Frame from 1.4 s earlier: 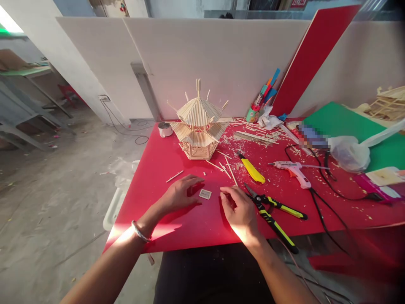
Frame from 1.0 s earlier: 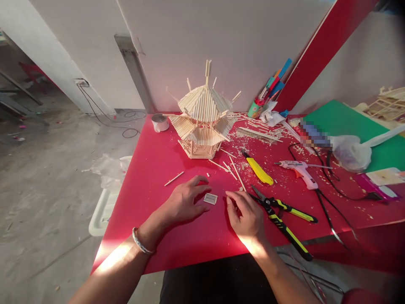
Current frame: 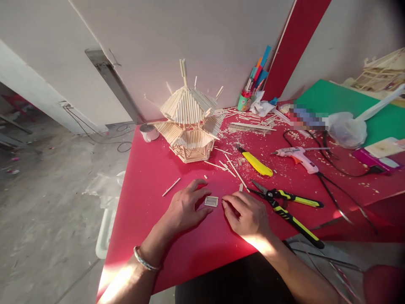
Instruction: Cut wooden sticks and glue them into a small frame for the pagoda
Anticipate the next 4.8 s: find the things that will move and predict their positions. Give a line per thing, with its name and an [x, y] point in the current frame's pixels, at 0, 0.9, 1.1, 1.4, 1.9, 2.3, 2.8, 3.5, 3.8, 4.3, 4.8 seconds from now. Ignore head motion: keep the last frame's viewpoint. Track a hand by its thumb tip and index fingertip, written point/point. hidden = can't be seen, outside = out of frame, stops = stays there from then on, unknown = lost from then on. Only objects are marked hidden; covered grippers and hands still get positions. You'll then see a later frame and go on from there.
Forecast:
flat wooden craft stick: [241, 187] [241, 187] [241, 187] [239, 193] [237, 198] [232, 197] [235, 191] [239, 186] [231, 206] [230, 182] [218, 179]
left hand: [209, 208]/[212, 195] [209, 205]/[211, 194] [211, 206]/[212, 194] [210, 207]/[212, 194] [210, 206]/[212, 193] [211, 207]/[212, 194] [212, 205]/[212, 194] [212, 206]/[212, 195] [211, 205]/[212, 194] [212, 204]/[211, 193] [201, 189]/[207, 187]
right hand: [226, 203]/[222, 201] [251, 194]/[245, 191] [257, 188]/[253, 187] [234, 212]/[233, 207] [243, 217]/[236, 213] [242, 209]/[235, 202] [248, 204]/[243, 200] [247, 197]/[248, 200] [242, 215]/[241, 220] [240, 192]/[238, 196] [231, 183]/[229, 186]

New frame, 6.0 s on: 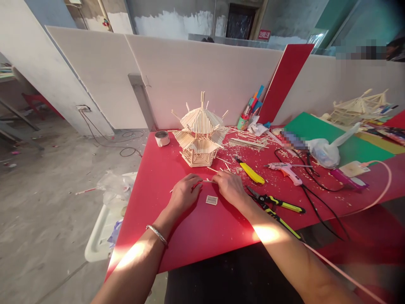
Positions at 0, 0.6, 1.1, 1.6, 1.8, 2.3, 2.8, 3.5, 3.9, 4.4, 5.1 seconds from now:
flat wooden craft stick: [209, 181] [216, 180] [197, 182] [201, 200] [203, 201] [192, 180] [198, 223] [223, 214] [226, 217] [229, 210] [225, 199]
left hand: [200, 184]/[204, 183] [193, 180]/[198, 178] [188, 175]/[193, 174] [186, 174]/[192, 172] [187, 174]/[192, 173] [182, 171]/[186, 169] [185, 173]/[190, 172] [188, 175]/[194, 175] [189, 176]/[194, 175] [191, 177]/[196, 176] [192, 177]/[196, 177]
right hand: [218, 179]/[215, 183] [226, 183]/[223, 185] [208, 181]/[205, 184] [205, 190]/[205, 194] [205, 193]/[207, 196] [200, 176]/[199, 179] [207, 214]/[211, 219] [233, 221]/[232, 229] [238, 221]/[237, 229] [242, 214]/[241, 221] [234, 203]/[234, 207]

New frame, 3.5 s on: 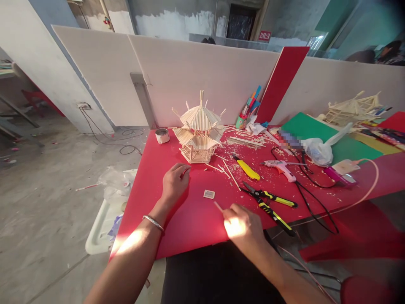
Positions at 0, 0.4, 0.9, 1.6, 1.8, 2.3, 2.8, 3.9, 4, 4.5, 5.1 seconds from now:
flat wooden craft stick: [219, 208] [222, 210] [225, 204] [221, 194] [221, 189] [226, 196] [227, 212] [237, 200] [239, 198] [239, 194] [234, 197]
left hand: [186, 171]/[192, 170] [187, 172]/[192, 171] [189, 172]/[194, 172] [190, 173]/[194, 173] [190, 173]/[194, 173] [191, 174]/[196, 174] [193, 175]/[197, 175] [194, 176]/[199, 177] stops
right hand: [228, 214]/[227, 221] [233, 214]/[232, 222] [237, 208]/[236, 214] [230, 197]/[230, 202] [227, 195]/[226, 198] [232, 199]/[231, 204] [240, 215]/[238, 222] [249, 203]/[245, 209] [250, 203]/[247, 209] [250, 203]/[241, 204] [242, 197]/[241, 201]

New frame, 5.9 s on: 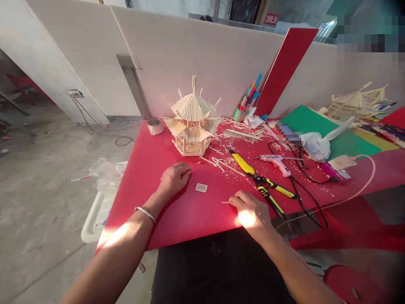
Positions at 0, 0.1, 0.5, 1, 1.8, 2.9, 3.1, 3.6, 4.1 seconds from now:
flat wooden craft stick: [226, 203] [226, 203] [224, 189] [221, 180] [220, 185] [224, 186] [225, 177] [223, 174] [228, 169]
right hand: [239, 205]/[232, 208] [239, 205]/[233, 209] [232, 189]/[228, 192] [229, 181]/[225, 184] [228, 187]/[224, 192] [231, 187]/[228, 188] [231, 182]/[227, 184] [230, 178]/[226, 179] [233, 170]/[229, 171]

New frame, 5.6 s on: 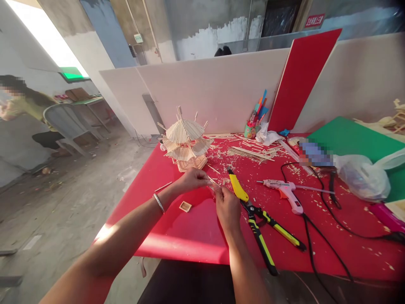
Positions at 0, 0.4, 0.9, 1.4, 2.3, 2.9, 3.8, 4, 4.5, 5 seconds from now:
flat wooden craft stick: [214, 183] [205, 189] [204, 192] [197, 191] stops
left hand: [214, 185]/[209, 185] [193, 179]/[191, 183] [176, 188]/[177, 190] [181, 206]/[183, 203] [168, 176]/[170, 189] [163, 190]/[163, 196] [159, 197]/[162, 201] [159, 197]/[162, 201] [162, 195]/[165, 201] [180, 199]/[181, 194]
right hand: [217, 186]/[213, 193] [209, 190]/[211, 194] [207, 195]/[207, 194] [200, 197]/[199, 193] [211, 185]/[200, 186] [210, 187]/[200, 187] [213, 186]/[204, 186] [214, 185]/[204, 185] [213, 185]/[204, 185] [194, 203]/[193, 202]

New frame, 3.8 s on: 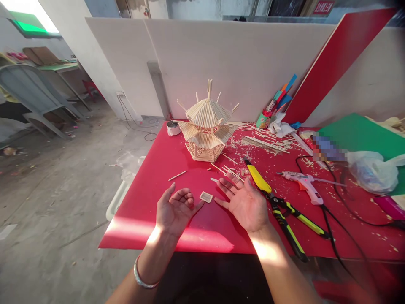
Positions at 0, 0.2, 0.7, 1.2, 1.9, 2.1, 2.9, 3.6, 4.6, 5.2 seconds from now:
small rectangular wooden frame: [206, 197] [206, 197] [206, 197] [206, 197] [207, 195] [209, 193] [209, 193] [214, 195] [214, 200] [212, 200]
left hand: [177, 186]/[184, 191] [177, 186]/[184, 192] [181, 185]/[187, 191] [200, 189]/[200, 184] [208, 195]/[205, 192] [209, 196]/[210, 187] [214, 195]/[209, 193] [219, 194]/[215, 197] [220, 197]/[215, 200] [216, 197]/[210, 200]
right hand: [245, 176]/[230, 176] [246, 175]/[230, 175] [245, 175]/[230, 174] [216, 193]/[214, 192] [213, 192]/[212, 192] [215, 193]/[215, 192] [216, 192]/[214, 192] [219, 191]/[215, 195] [221, 194]/[218, 198] [221, 192]/[219, 196]

